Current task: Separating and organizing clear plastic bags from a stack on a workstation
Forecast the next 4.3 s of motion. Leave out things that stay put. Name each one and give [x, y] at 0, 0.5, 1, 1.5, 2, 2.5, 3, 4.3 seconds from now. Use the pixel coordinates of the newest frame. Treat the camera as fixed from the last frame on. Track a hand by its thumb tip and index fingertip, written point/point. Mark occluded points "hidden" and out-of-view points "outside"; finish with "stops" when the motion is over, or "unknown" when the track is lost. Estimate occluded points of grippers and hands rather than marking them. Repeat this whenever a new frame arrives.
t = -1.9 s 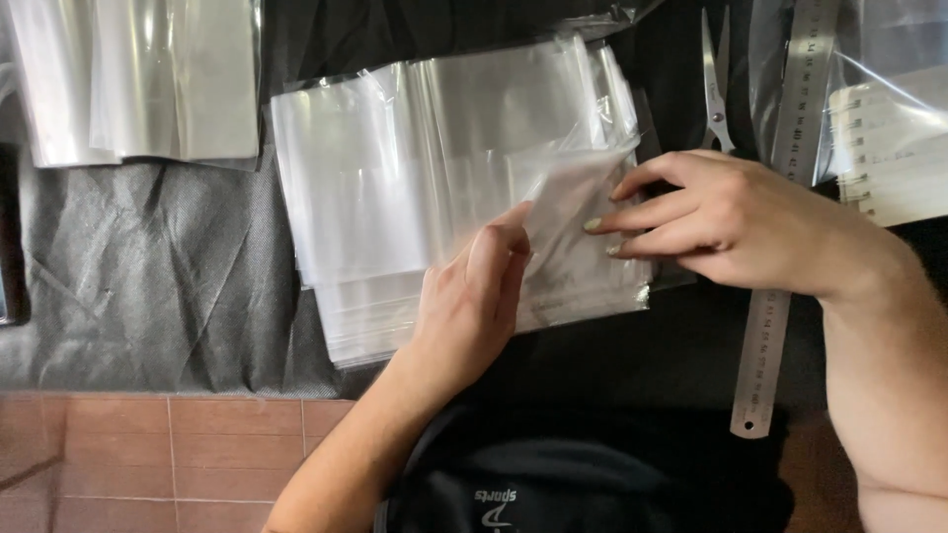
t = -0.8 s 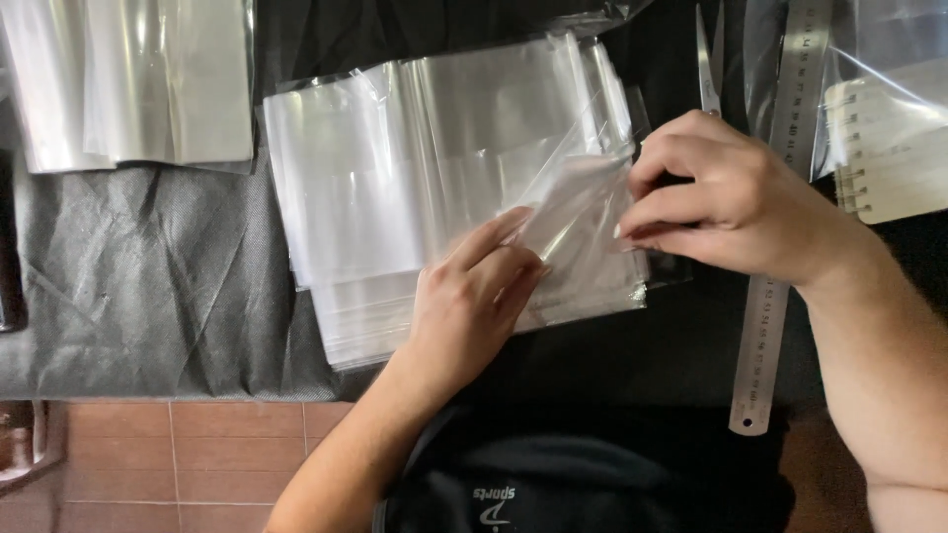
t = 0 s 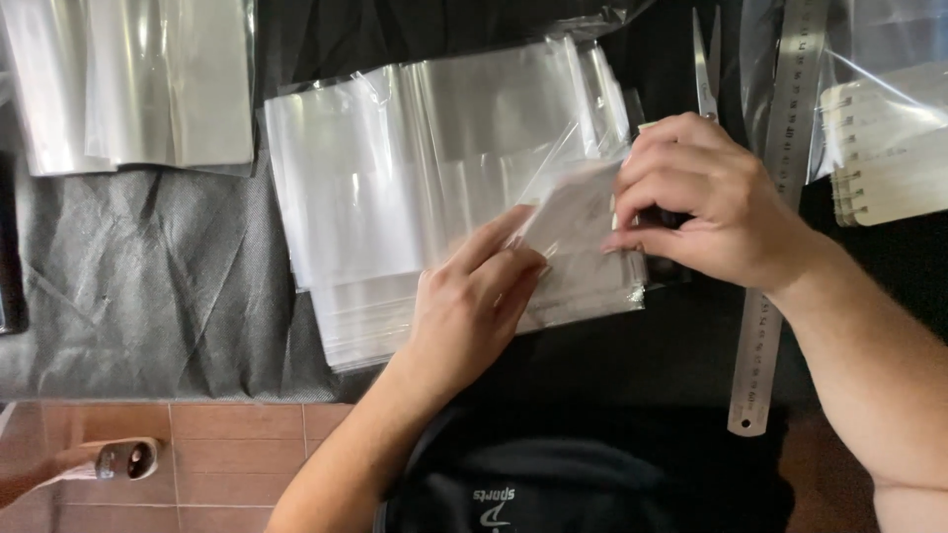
left hand: [538, 266]/[534, 267] [512, 258]/[515, 257] [534, 266]/[535, 269] [492, 276]/[519, 277] [542, 271]/[543, 270] [524, 260]/[523, 257] [559, 292]/[550, 261] [558, 283]/[552, 264]
right hand: [603, 254]/[623, 222] [614, 252]/[610, 236] [637, 252]/[653, 228] [625, 252]/[615, 238] [607, 252]/[614, 231] [634, 251]/[629, 238] [615, 238]/[618, 214] [617, 233]/[616, 214]

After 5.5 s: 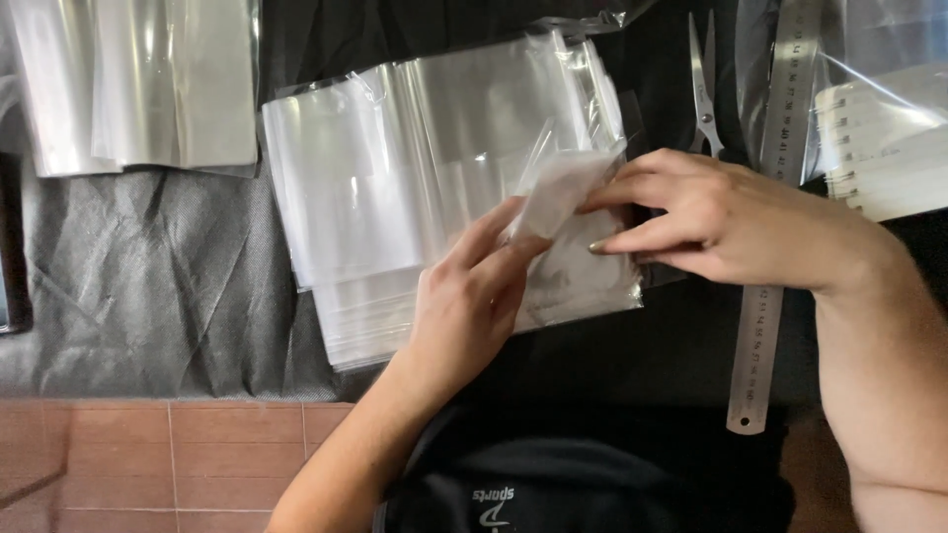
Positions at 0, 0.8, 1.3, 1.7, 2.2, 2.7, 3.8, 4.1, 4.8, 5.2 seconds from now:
left hand: [517, 262]/[545, 245] [562, 288]/[549, 261] [541, 266]/[537, 262] [534, 260]/[518, 266] [537, 283]/[554, 268] [541, 268]/[533, 272] [543, 269]/[535, 273] [521, 257]/[520, 208] [541, 272]/[547, 265] [505, 262]/[517, 266]
right hand: [634, 265]/[587, 251] [628, 235]/[600, 222] [605, 250]/[612, 208] [622, 261]/[613, 252] [630, 240]/[615, 238] [625, 258]/[624, 253] [634, 249]/[642, 227] [648, 263]/[600, 259] [613, 259]/[628, 234] [633, 258]/[605, 245]

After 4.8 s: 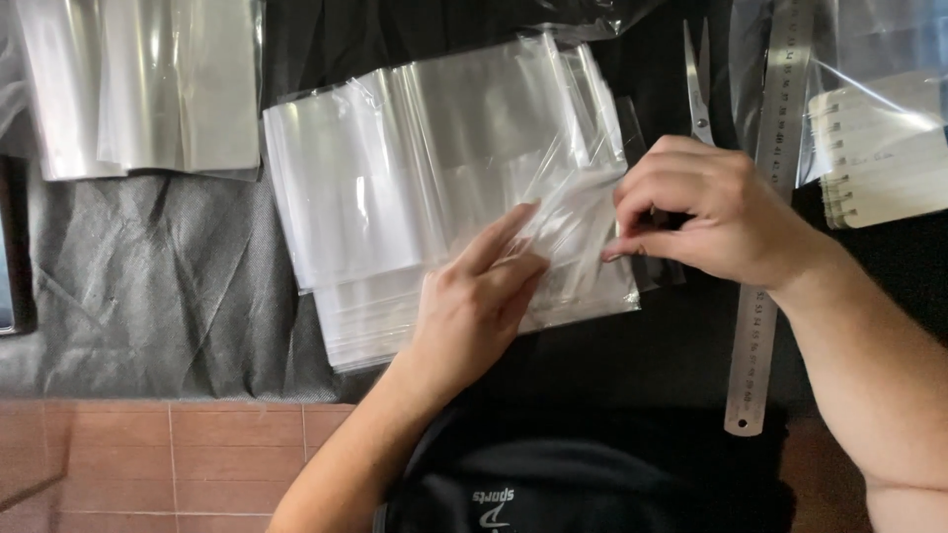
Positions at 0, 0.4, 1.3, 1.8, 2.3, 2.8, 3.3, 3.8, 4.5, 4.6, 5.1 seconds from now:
left hand: [538, 274]/[544, 267] [502, 265]/[514, 269] [534, 267]/[535, 264] [515, 261]/[516, 253] [561, 297]/[551, 264] [543, 275]/[532, 272] [545, 270]/[504, 279] [505, 253]/[506, 222] [540, 271]/[535, 272] [548, 277]/[528, 282] [505, 259]/[542, 264]
right hand: [609, 261]/[623, 236] [629, 260]/[600, 247] [612, 251]/[618, 236] [618, 252]/[612, 226] [619, 247]/[604, 231] [609, 259]/[610, 225] [625, 254]/[622, 244] [626, 264]/[609, 249] [621, 267]/[606, 254] [628, 267]/[610, 255] [622, 272]/[608, 256]

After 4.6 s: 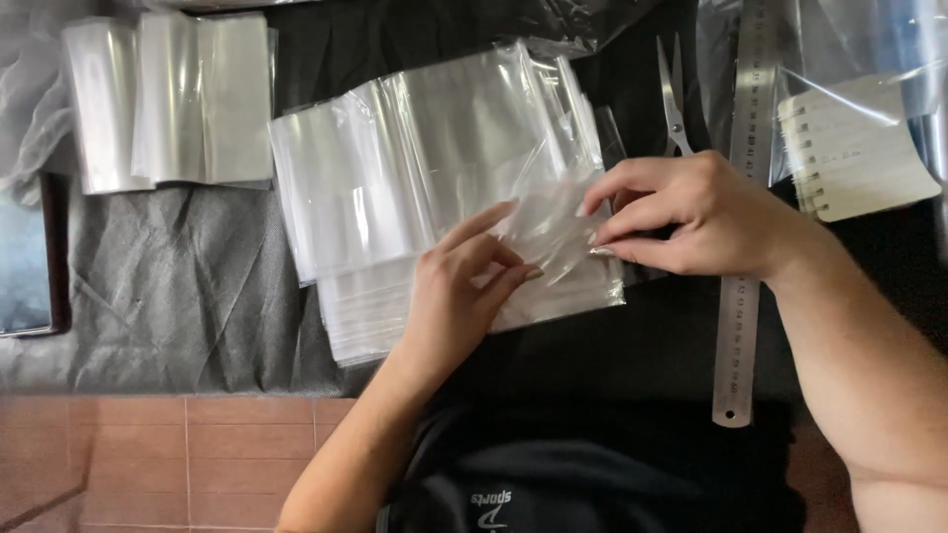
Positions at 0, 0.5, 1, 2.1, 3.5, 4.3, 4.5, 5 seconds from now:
left hand: [535, 267]/[516, 272] [495, 251]/[529, 254] [526, 255]/[526, 255] [527, 258]/[534, 257] [521, 248]/[515, 244] [541, 267]/[540, 242] [551, 276]/[541, 246] [522, 248]/[521, 247]
right hand: [610, 256]/[592, 244] [604, 260]/[589, 245] [608, 252]/[596, 241] [604, 252]/[594, 234] [636, 266]/[588, 262] [606, 252]/[578, 244] [604, 245]/[572, 235] [624, 262]/[597, 245]

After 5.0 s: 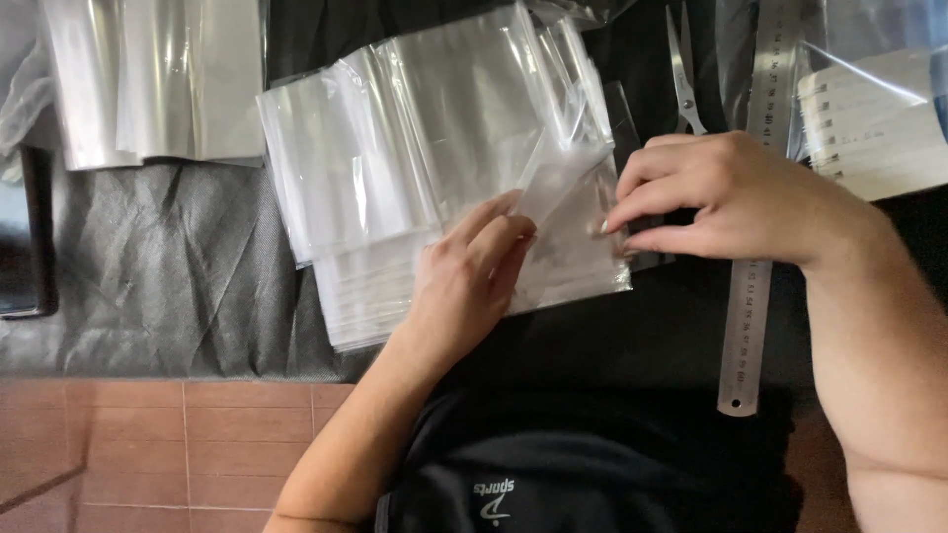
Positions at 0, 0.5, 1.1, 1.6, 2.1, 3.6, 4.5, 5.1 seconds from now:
left hand: [527, 235]/[526, 233] [509, 240]/[531, 262] [538, 247]/[537, 245] [506, 247]/[528, 255] [533, 242]/[536, 244] [541, 245]/[535, 247] [531, 239]/[535, 239] [559, 270]/[550, 241]
right hand: [631, 250]/[604, 232] [633, 248]/[593, 242] [604, 238]/[635, 219] [625, 237]/[594, 228] [597, 239]/[611, 213] [608, 236]/[590, 217] [601, 238]/[629, 205] [596, 224]/[604, 208]

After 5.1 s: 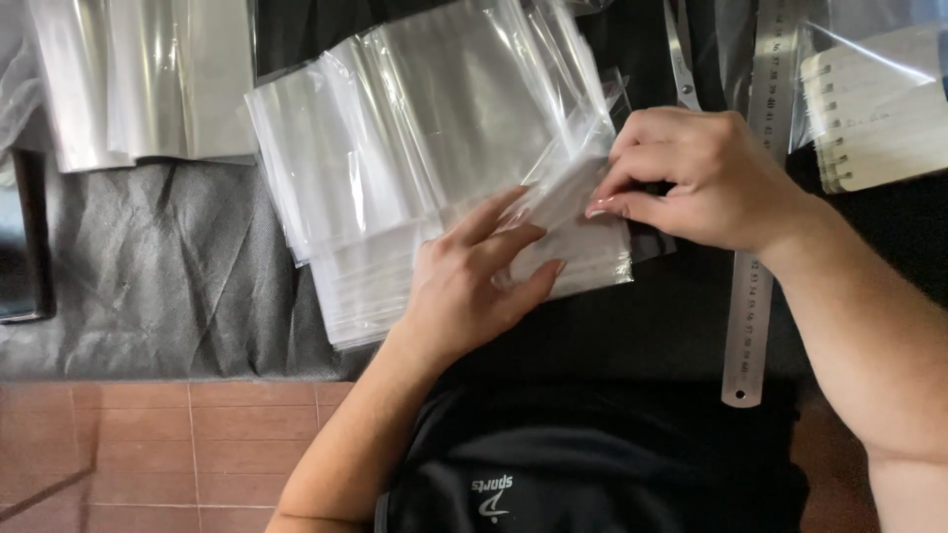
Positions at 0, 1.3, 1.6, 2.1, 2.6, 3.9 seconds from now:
left hand: [556, 262]/[546, 232] [531, 238]/[535, 237] [493, 232]/[505, 239] [559, 264]/[538, 242] [519, 227]/[518, 222] [520, 226]/[507, 180]
right hand: [593, 214]/[600, 198] [604, 235]/[636, 210] [617, 240]/[584, 232] [603, 221]/[608, 202] [623, 256]/[581, 221] [607, 230]/[604, 220]

